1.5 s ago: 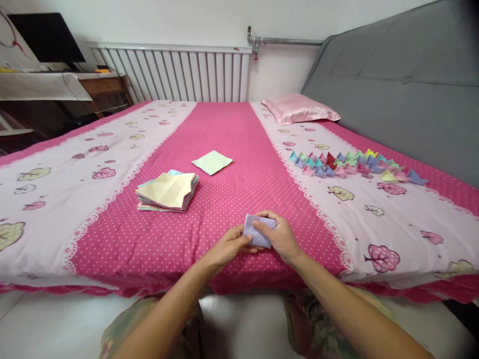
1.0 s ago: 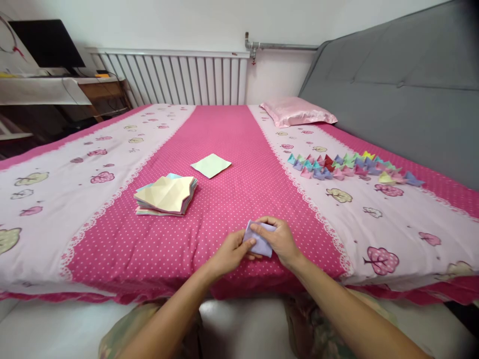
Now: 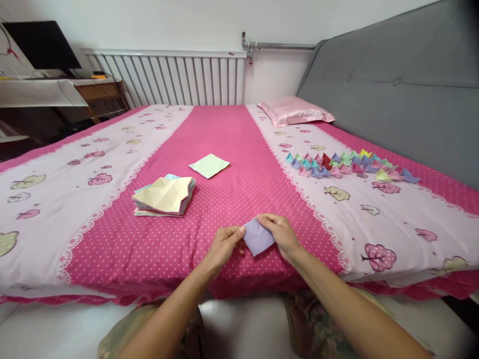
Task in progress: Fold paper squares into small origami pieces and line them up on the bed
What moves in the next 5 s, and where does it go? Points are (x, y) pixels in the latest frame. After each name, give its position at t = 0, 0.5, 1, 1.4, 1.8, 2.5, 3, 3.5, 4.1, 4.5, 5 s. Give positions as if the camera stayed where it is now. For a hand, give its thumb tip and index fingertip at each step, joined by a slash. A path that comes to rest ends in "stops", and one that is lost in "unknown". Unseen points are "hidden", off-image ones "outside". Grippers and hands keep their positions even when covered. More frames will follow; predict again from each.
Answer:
lavender origami paper: (257, 236) (254, 234) (257, 233) (254, 240) (256, 240) (259, 242) (260, 247) (235, 222) (232, 220) (235, 219) (237, 216)
left hand: (249, 227)/(251, 242) (264, 242)/(263, 247) (256, 238)/(256, 241) (246, 225)/(258, 239) (246, 227)/(263, 239) (250, 231)/(271, 241) (258, 247)/(271, 251) (225, 215)/(233, 217) (236, 222)/(234, 212) (238, 223)/(240, 217) (247, 230)/(248, 227)
right hand: (258, 216)/(255, 224) (256, 217)/(253, 226) (259, 214)/(253, 219) (256, 220)/(250, 210) (258, 216)/(252, 217) (262, 215)/(255, 219) (258, 219)/(253, 221) (250, 253)/(246, 223) (252, 231)/(244, 228) (251, 226)/(253, 227) (251, 225)/(253, 222)

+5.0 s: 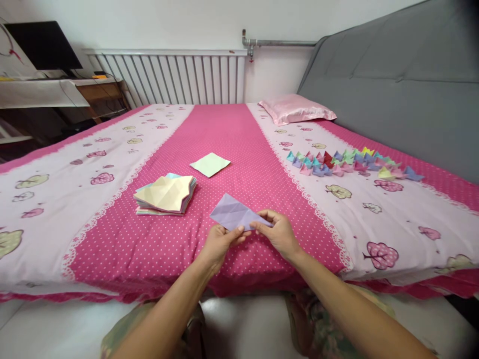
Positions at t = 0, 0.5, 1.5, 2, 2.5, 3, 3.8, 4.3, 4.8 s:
left hand: (247, 228)/(249, 225) (237, 221)/(238, 220) (223, 223)/(226, 215) (233, 227)/(234, 212) (239, 223)/(238, 215) (245, 228)/(242, 214) (250, 231)/(247, 231) (249, 229)/(246, 227) (233, 217)/(230, 214)
right hand: (251, 223)/(253, 220) (251, 222)/(254, 220) (250, 233)/(254, 200) (256, 229)/(248, 224) (253, 224)/(251, 224) (254, 222)/(264, 213) (250, 228)/(253, 223) (255, 223)/(258, 215) (254, 232)/(253, 219)

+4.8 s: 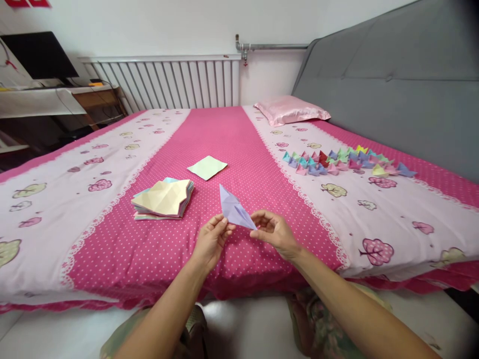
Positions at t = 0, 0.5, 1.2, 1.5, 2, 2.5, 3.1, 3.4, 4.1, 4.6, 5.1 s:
lavender origami paper: (236, 209) (249, 235) (251, 233) (254, 231) (250, 237) (243, 232) (251, 238) (249, 241) (248, 236) stops
left hand: (230, 220)/(227, 217) (243, 227)/(245, 228) (241, 226)/(243, 223) (245, 228)/(241, 222) (248, 239)/(245, 217) (238, 234)/(244, 220) (245, 238)/(250, 226) (247, 243)/(248, 227) (241, 251)/(238, 233) (236, 244)/(240, 236) (238, 243)/(240, 234)
right hand: (250, 233)/(250, 220) (257, 222)/(255, 215) (252, 229)/(248, 214) (247, 231)/(246, 213) (253, 232)/(244, 221) (253, 231)/(242, 224) (253, 235)/(248, 227) (251, 240)/(239, 221) (262, 252)/(252, 227) (263, 236)/(253, 229) (264, 235)/(253, 228)

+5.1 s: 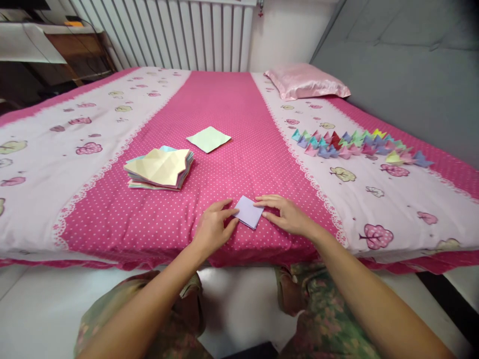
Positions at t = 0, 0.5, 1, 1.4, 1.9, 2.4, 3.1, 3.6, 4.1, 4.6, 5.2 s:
lavender origami paper: (249, 212) (248, 212) (247, 212) (247, 212) (248, 212) (248, 212) (248, 211) (248, 212) (248, 211) (248, 203) (240, 197)
left hand: (236, 218)/(239, 210) (235, 216)/(239, 210) (234, 215)/(236, 212) (233, 209)/(231, 215) (237, 207)/(233, 212) (237, 208)/(237, 201) (239, 211)/(242, 206) (230, 214)/(241, 206) (235, 225)/(246, 205) (244, 208)/(246, 213) (248, 207)/(246, 204)
right hand: (264, 213)/(253, 205) (262, 216)/(254, 206) (257, 206)/(256, 207) (255, 204)/(259, 207) (255, 203)/(258, 207) (256, 205)/(255, 202) (256, 208)/(251, 202) (268, 207)/(253, 203) (263, 208)/(250, 203) (258, 200)/(256, 199) (248, 207)/(248, 204)

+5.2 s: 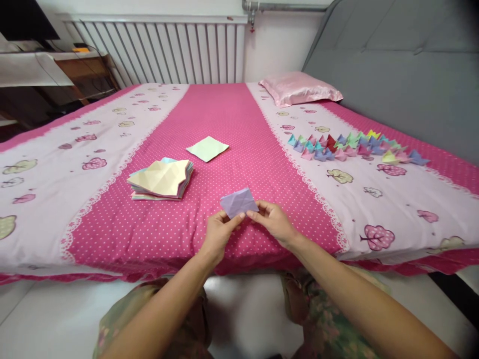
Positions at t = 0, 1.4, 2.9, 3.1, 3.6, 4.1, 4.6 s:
lavender origami paper: (239, 204) (242, 220) (242, 219) (242, 219) (243, 220) (243, 219) (240, 217)
left hand: (247, 214)/(245, 211) (232, 230)/(239, 219) (235, 217)/(233, 217) (231, 218)/(232, 217) (223, 219)/(229, 218) (224, 218)/(229, 217) (242, 216)/(240, 212)
right hand: (247, 213)/(247, 211) (259, 221)/(247, 217) (247, 216)/(248, 212) (252, 216)/(248, 212) (263, 214)/(250, 212) (256, 202)/(253, 206) (248, 214)/(247, 203)

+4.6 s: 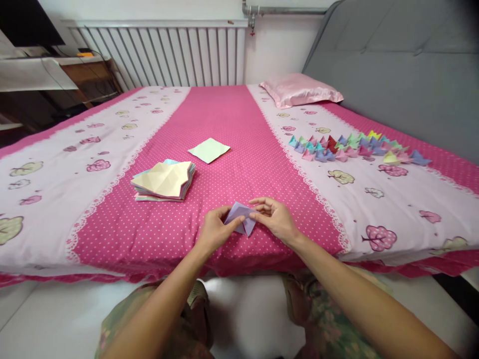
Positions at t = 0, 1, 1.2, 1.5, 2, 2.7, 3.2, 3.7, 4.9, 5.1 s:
lavender origami paper: (242, 217) (248, 231) (250, 242) (240, 229) (237, 227) (241, 225) (240, 229) (248, 229) (243, 207) (244, 208)
left hand: (244, 216)/(242, 212) (246, 221)/(245, 232) (252, 228)/(249, 236) (243, 217)/(243, 221) (241, 218)/(242, 219) (249, 224)/(249, 219) (242, 215)/(236, 230) (243, 219)/(240, 224) (244, 220)/(244, 216) (244, 219)/(245, 215)
right hand: (250, 215)/(249, 204) (251, 213)/(251, 213) (246, 220)/(246, 221) (254, 216)/(244, 210) (247, 222)/(245, 221) (246, 222)/(249, 214) (248, 216)/(246, 214) (254, 206)/(250, 203) stops

